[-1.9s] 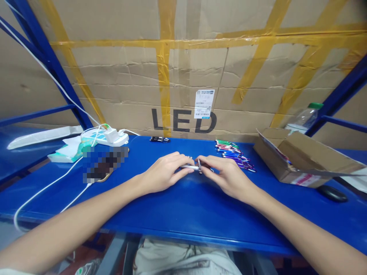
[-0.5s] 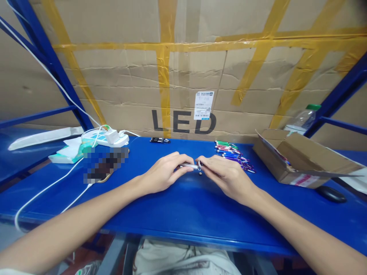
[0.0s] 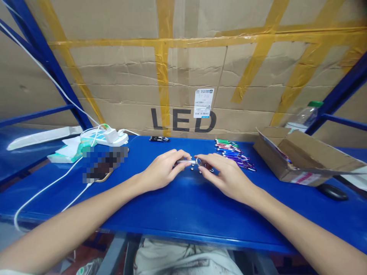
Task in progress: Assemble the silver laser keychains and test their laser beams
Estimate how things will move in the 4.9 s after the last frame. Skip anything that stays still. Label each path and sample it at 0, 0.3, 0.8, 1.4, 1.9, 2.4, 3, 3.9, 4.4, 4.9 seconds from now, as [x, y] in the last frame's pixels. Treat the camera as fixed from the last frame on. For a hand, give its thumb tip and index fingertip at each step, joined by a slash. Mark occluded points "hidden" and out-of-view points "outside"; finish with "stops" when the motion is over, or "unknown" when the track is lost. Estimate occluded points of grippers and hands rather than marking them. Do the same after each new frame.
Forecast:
silver laser keychain with clip: [189, 162] [191, 164] [186, 180] stops
silver laser barrel: hidden hidden hidden [179, 166] [181, 166] [183, 163] [186, 163] [188, 166] stops
small button battery: [200, 172] [200, 172] [200, 172] [200, 172] [200, 174] [200, 170] [199, 165] [197, 164] [198, 165] [199, 166]
left hand: [189, 163]/[190, 162] [188, 164]/[189, 166] [192, 185]/[189, 182] [178, 158]/[179, 157] [184, 167]/[183, 166] [186, 165]/[187, 163] [189, 168]/[190, 163] [191, 171]/[194, 166] stops
right hand: [201, 167]/[194, 160] [201, 166]/[192, 157] [199, 174]/[199, 180] [204, 168]/[195, 166] [204, 172]/[201, 174] [203, 174]/[205, 177] [202, 166]/[199, 168] [201, 165]/[198, 167] [202, 164]/[200, 168] [201, 165]/[202, 166]

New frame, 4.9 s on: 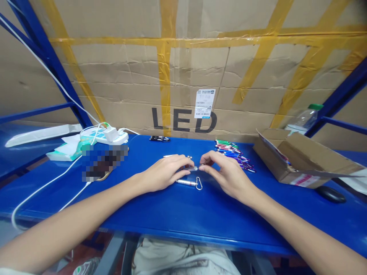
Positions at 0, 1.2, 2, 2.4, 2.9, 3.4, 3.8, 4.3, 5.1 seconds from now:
left hand: [191, 172]/[194, 169] [191, 172]/[193, 168] [192, 177]/[194, 173] [191, 176]/[194, 173] [191, 176]/[194, 173] [190, 170]/[193, 170] [190, 170]/[191, 169] [187, 164]/[187, 164] [186, 165]/[190, 163]
right hand: [202, 166]/[203, 166] [202, 162]/[202, 165] [200, 170]/[198, 171] [199, 172]/[198, 173] [198, 172]/[199, 174] [199, 173]/[196, 171] [201, 174]/[194, 173] [199, 175]/[195, 180] [201, 165]/[200, 170]

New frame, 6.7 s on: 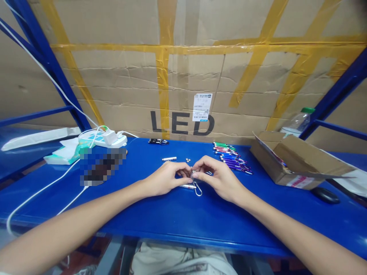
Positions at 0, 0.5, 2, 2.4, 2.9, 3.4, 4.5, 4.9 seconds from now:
silver laser barrel: [187, 173] [187, 173] [186, 169] [188, 173] [188, 174] [183, 161] [186, 172] [187, 172]
left hand: [194, 181]/[194, 178] [194, 178]/[194, 174] [190, 175]/[191, 171] [192, 179]/[192, 176] [193, 181]/[194, 176] [186, 166]/[188, 163] [191, 178]/[192, 174] [191, 177]/[192, 173]
right hand: [193, 174]/[194, 173] [194, 174]/[196, 174] [198, 170]/[199, 173] [194, 173]/[194, 173] [193, 178]/[199, 177] [199, 170]/[188, 162] [198, 172]/[196, 173] [196, 174]/[194, 175]

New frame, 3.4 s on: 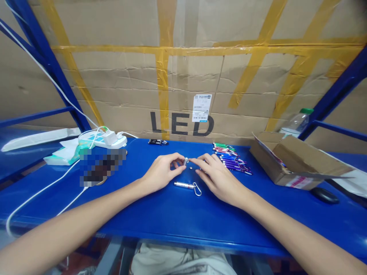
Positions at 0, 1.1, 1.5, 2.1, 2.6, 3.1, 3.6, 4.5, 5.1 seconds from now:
silver laser barrel: [182, 162] [186, 173] [187, 173] [185, 166] [188, 171] [188, 171] [188, 171] [184, 167] [185, 171]
left hand: [186, 167]/[187, 163] [191, 178]/[192, 175] [190, 177]/[192, 174] [187, 170]/[190, 165] [192, 173]/[193, 171] [191, 165]/[189, 176] [190, 173]/[191, 174] [193, 169]/[189, 169] [192, 172]/[187, 175]
right hand: [199, 171]/[188, 163] [197, 172]/[196, 174] [196, 174]/[194, 175] [205, 170]/[205, 173] [198, 167]/[198, 170] [198, 172]/[195, 174] [193, 174]/[198, 177] [197, 170]/[194, 172] [196, 174]/[197, 178]

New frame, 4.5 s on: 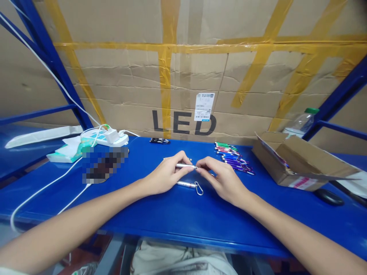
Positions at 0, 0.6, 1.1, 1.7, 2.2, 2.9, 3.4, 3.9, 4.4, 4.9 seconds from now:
silver laser barrel: [185, 166] [186, 170] [187, 174] [189, 167] [190, 171] [182, 160] [182, 160] [186, 164] [188, 168] [189, 168]
silver end cap with clip: [204, 161] [204, 161] [204, 161] [204, 161] [204, 161] [204, 161] [204, 161] [202, 166] [197, 168] [196, 169]
left hand: [195, 168]/[190, 168] [194, 171]/[189, 174] [193, 180]/[194, 181] [193, 167]/[190, 171] [193, 174]/[190, 180] [187, 161]/[190, 159] [186, 161]/[189, 159] [189, 165]/[191, 163] [192, 169]/[194, 167] [193, 170]/[196, 167]
right hand: [198, 169]/[195, 171] [197, 173]/[198, 178] [201, 178]/[203, 181] [198, 169]/[195, 170] [197, 171]/[199, 178] [203, 170]/[205, 170] [204, 170]/[207, 175] [203, 167]/[200, 163] [198, 169]/[194, 163] [197, 174]/[194, 174]

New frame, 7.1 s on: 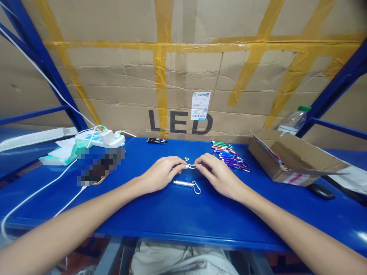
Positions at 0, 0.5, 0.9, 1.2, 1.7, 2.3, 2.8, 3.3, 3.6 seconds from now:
silver laser barrel: [183, 167] [183, 176] stops
silver laser barrel: hidden [168, 158] [169, 158] [170, 158] [175, 159] [184, 168] [184, 168] [185, 168] [186, 170]
silver end cap with clip: [193, 167] [195, 178] [196, 178] [196, 178] [196, 178] [196, 178] [196, 178] [196, 178] hidden
small button battery: hidden hidden [188, 159] [188, 159] hidden hidden hidden [191, 165] [194, 171]
left hand: [186, 165]/[188, 168] [188, 174]/[187, 175] [179, 161]/[181, 163] [168, 155]/[173, 151] [174, 161]/[176, 161] [189, 176]/[189, 171] [187, 172]/[189, 169] [186, 173]/[188, 170] [190, 176]/[191, 171]
right hand: [198, 164]/[195, 168] [203, 163]/[200, 166] [207, 165]/[196, 155] [203, 165]/[192, 154] [202, 169]/[184, 159] [197, 168]/[193, 169] [200, 165]/[200, 170] [195, 168]/[190, 166] [191, 172]/[194, 172]

